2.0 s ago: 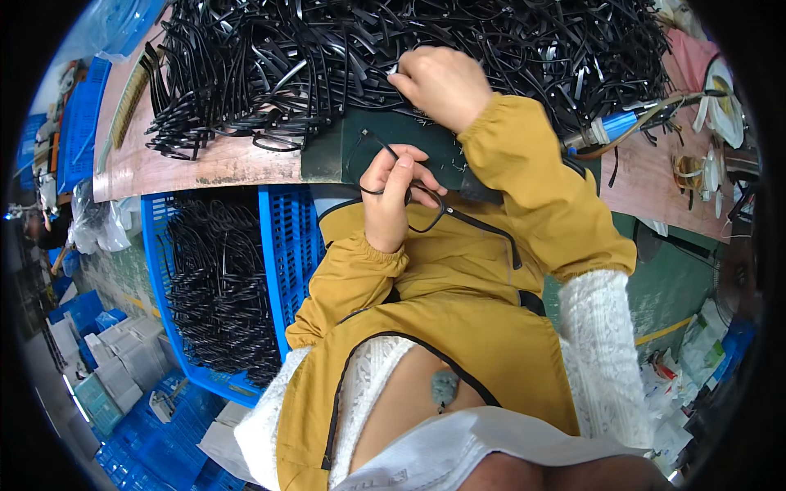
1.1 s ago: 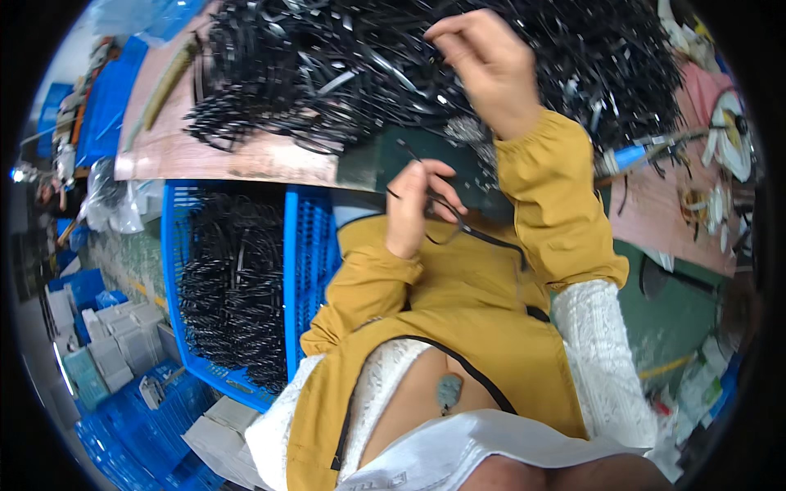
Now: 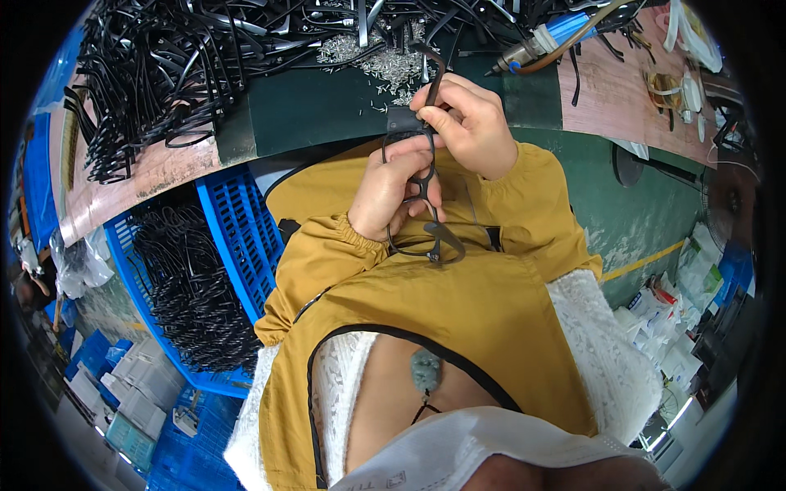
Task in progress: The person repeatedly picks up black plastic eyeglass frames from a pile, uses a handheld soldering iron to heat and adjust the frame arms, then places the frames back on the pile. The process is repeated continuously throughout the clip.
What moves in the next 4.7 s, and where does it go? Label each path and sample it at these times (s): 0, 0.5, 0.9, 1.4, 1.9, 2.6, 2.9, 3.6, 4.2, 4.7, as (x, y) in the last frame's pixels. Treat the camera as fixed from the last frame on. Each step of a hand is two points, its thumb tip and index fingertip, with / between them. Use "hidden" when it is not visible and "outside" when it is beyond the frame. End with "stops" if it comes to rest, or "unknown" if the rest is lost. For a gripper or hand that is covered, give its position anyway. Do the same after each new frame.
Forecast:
black eyeglass frame: (421, 187) (408, 184) (390, 152) (413, 170) (433, 193) (406, 160) (397, 182) (386, 170) hidden hidden
black temple arm: (435, 76) (405, 64) (325, 36) (332, 60) (377, 92) (303, 67) (494, 165) (481, 171) hidden hidden
blue and black powered hand tool with hose: (565, 29) (565, 29) (559, 42) (551, 44) (535, 81) (544, 60) (530, 60) (516, 46) (575, 53) (574, 42)
stack of assembled black eyeglass frames: (129, 123) (129, 123) (129, 123) (129, 123) (129, 123) (129, 123) (129, 123) (129, 123) (127, 135) (102, 126)
left hand: (422, 149)/(445, 150) (414, 144)/(437, 135) (381, 96)/(409, 92) (422, 127)/(438, 122) (437, 150)/(453, 150) (399, 134)/(424, 123) (427, 165)/(436, 151) (398, 160)/(404, 152) (150, 136)/(120, 124) (36, 206)/(61, 141)
right hand: (426, 108)/(420, 103) (491, 102)/(477, 88) (597, 17)/outside (588, 19)/(552, 5) (573, 93)/(522, 63) (582, 45)/(546, 34) (565, 52)/(517, 34) (544, 19)/(514, 42) (598, 39)/(579, 26) (586, 32)/(570, 18)

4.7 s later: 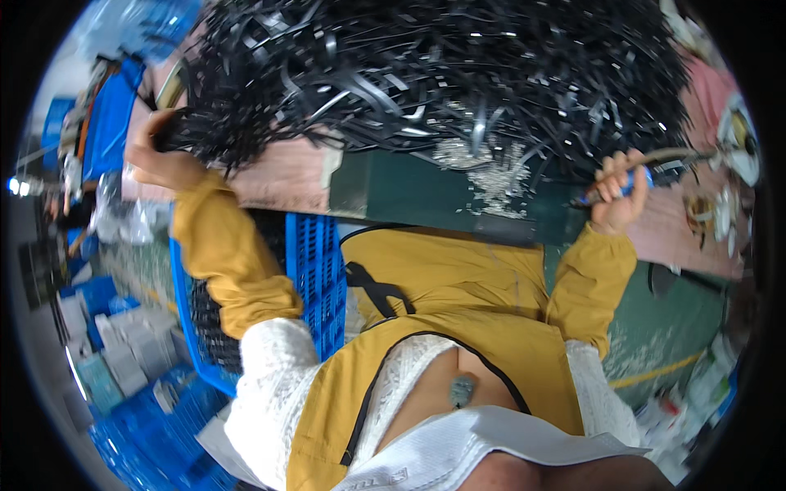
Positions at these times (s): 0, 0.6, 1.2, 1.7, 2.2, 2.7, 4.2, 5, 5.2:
black eyeglass frame: hidden hidden hidden (415, 137) (433, 194) (461, 213) (421, 224) (487, 279) (485, 279)
black temple arm: hidden hidden hidden hidden hidden (528, 280) (490, 277) (472, 324) (466, 329)
left hand: (133, 162)/(174, 116) outside (490, 62)/(482, 56) (387, 108)/(416, 129) (419, 175)/(427, 151) (437, 181)/(461, 183) (419, 204)/(439, 194) (498, 256)/(521, 268) (495, 254)/(517, 253)
right hand: (644, 168)/(634, 154) (621, 135)/(625, 123) (648, 124)/(651, 119) (651, 139)/(652, 122) (699, 111)/(699, 106) (522, 237)/(514, 215) (473, 143)/(462, 118) (528, 221)/(531, 214) (520, 217)/(524, 209)

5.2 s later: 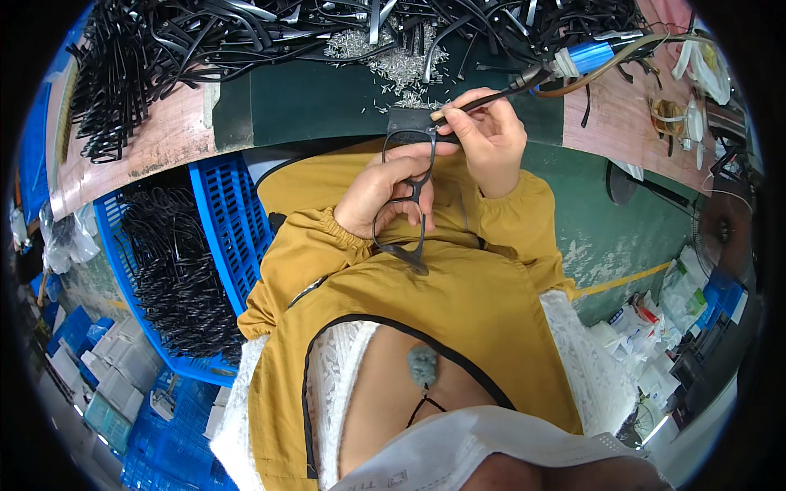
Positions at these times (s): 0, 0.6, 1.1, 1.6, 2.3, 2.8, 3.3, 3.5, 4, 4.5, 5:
blue and black powered hand tool with hose: (589, 58) (589, 58) (555, 63) (549, 97) (551, 103) (554, 106) (555, 98) (543, 109) (570, 77) (540, 103) (545, 98)
black eyeglass frame: (415, 190) (400, 178) (389, 159) (428, 196) (428, 196) (431, 196) (429, 194) (424, 193) stops
black temple arm: (403, 255) (410, 298) (387, 296) (321, 221) (318, 221) (320, 222) (322, 221) (326, 219) (325, 209) (323, 216) (323, 220)
black temple arm: (484, 101) (404, 74) (318, 75) (383, 92) (384, 94) (387, 87) (390, 83) (389, 87) stops
left hand: (421, 158)/(450, 155) (417, 137)/(444, 127) (385, 125)/(413, 125) (441, 153)/(456, 153) (440, 152)/(456, 154) (439, 151)/(453, 156) stops
right hand: (445, 109)/(449, 100) (578, 108)/(580, 95) (597, 33)/(558, 6) (573, 107)/(543, 51) (526, 90)/(532, 76) (517, 80)/(530, 83) (526, 72)/(530, 100) (500, 82)/(516, 100) (543, 57)/(549, 40) (498, 88)/(515, 71) (508, 83)/(524, 71)

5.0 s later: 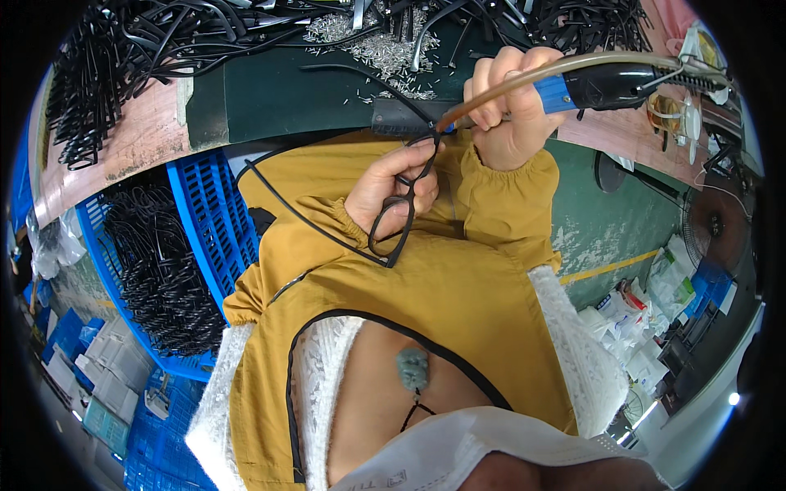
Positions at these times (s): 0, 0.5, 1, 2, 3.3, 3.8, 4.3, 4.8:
blue and black powered hand tool with hose: (549, 93) (562, 37) (549, 56) (534, 42) (624, 49) stops
black eyeglass frame: (409, 190) (382, 154) (385, 187) (380, 185) hidden hidden hidden hidden
black temple arm: (305, 218) (343, 271) (437, 285) (426, 284) hidden hidden hidden hidden
black temple arm: (372, 77) (312, 29) (485, 175) (477, 180) hidden hidden hidden hidden
black temple arm: hidden hidden hidden hidden hidden hidden (555, 109) (617, 160)
left hand: (422, 141)/(444, 146) (379, 119)/(411, 100) (404, 166)/(420, 152) (401, 160)/(420, 153) (152, 106)/(135, 100) outside outside unknown
right hand: (506, 74)/(524, 61) (543, 6)/(548, 8) (515, 17)/(521, 6) outside (544, 27)/(551, 13) (583, 59)/(598, 60) (562, 71)/(579, 54) (631, 123)/(642, 100)

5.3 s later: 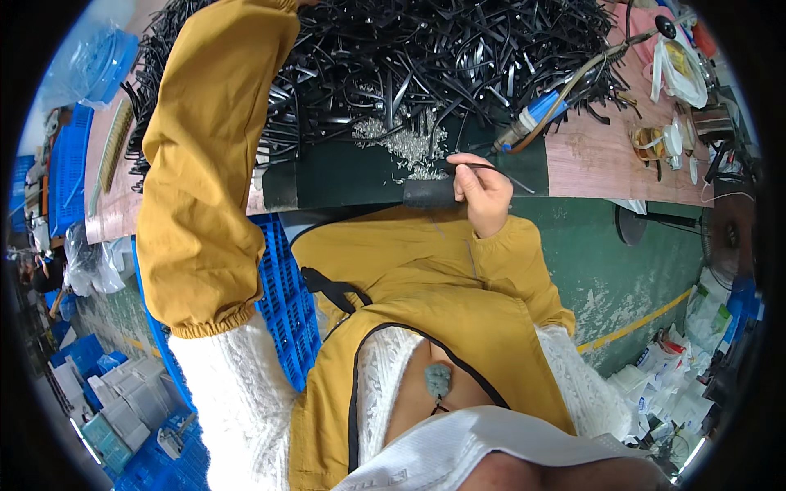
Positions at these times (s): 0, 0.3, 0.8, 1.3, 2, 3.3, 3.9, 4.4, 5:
black eyeglass frame: hidden hidden (408, 167) (368, 166) (392, 221) (417, 237) (427, 240) stops
black temple arm: (494, 171) (480, 170) (497, 85) (486, 123) (476, 156) (390, 277) (441, 282) (445, 277) (418, 291)
black temple arm: hidden hidden hidden hidden hidden (485, 172) (459, 163) (455, 159) (448, 156)
left hand: outside outside (415, 151)/(425, 156) (345, 165)/(381, 186) (419, 231)/(389, 199) (423, 211)/(449, 226) (435, 216)/(458, 213) stops
right hand: (461, 169)/(451, 160) (447, 169)/(440, 164) (474, 71)/(455, 58) outside (447, 165)/(445, 160) (456, 184)/(457, 176) (447, 179)/(444, 174) (444, 178)/(442, 172) (441, 172)/(440, 165)

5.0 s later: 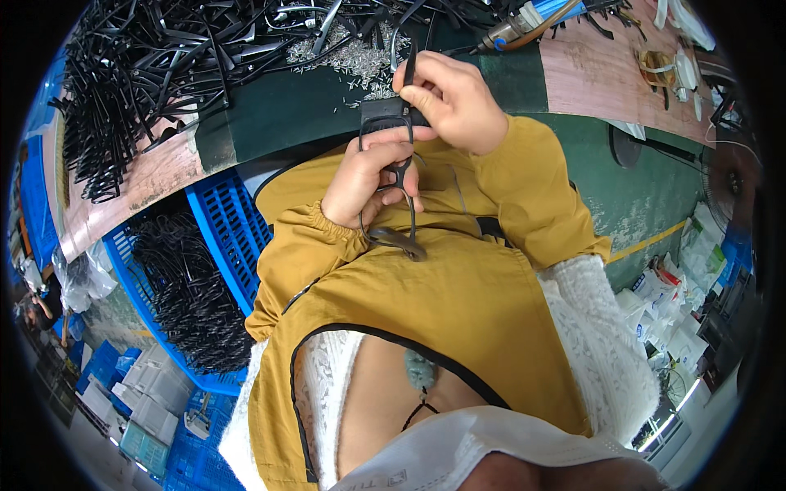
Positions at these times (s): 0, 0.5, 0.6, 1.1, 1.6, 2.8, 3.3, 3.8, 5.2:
blue and black powered hand tool with hose: (553, 7) (553, 7) (553, 7) (553, 7) (553, 7) (530, 33) (516, 68) (519, 28) (493, 32)
black eyeglass frame: (399, 176) (395, 174) (402, 177) (399, 174) (398, 175) (412, 184) (407, 183) (388, 167) (372, 185)
black temple arm: (393, 238) (344, 188) (399, 252) (360, 220) (352, 226) (307, 228) (307, 228) (341, 283) (429, 278)
black temple arm: (410, 68) (377, 84) (410, 53) (398, 55) (390, 51) (359, 88) (353, 87) (316, 59) (463, 155)
left hand: (402, 145)/(429, 136) (402, 141)/(426, 135) (407, 143)/(430, 135) (404, 142)/(426, 140) (402, 142)/(423, 136) (416, 140)/(431, 139) (413, 142)/(432, 141) (369, 136)/(413, 127) (402, 161)/(403, 149)
right hand: (403, 88)/(401, 79) (402, 93)/(398, 87) (402, 90)/(400, 84) (401, 87)/(399, 80) (400, 91)/(397, 84) (526, 14)/outside (459, 60)/(488, 47) (489, 12)/(494, 13) (445, 14)/(464, 0)

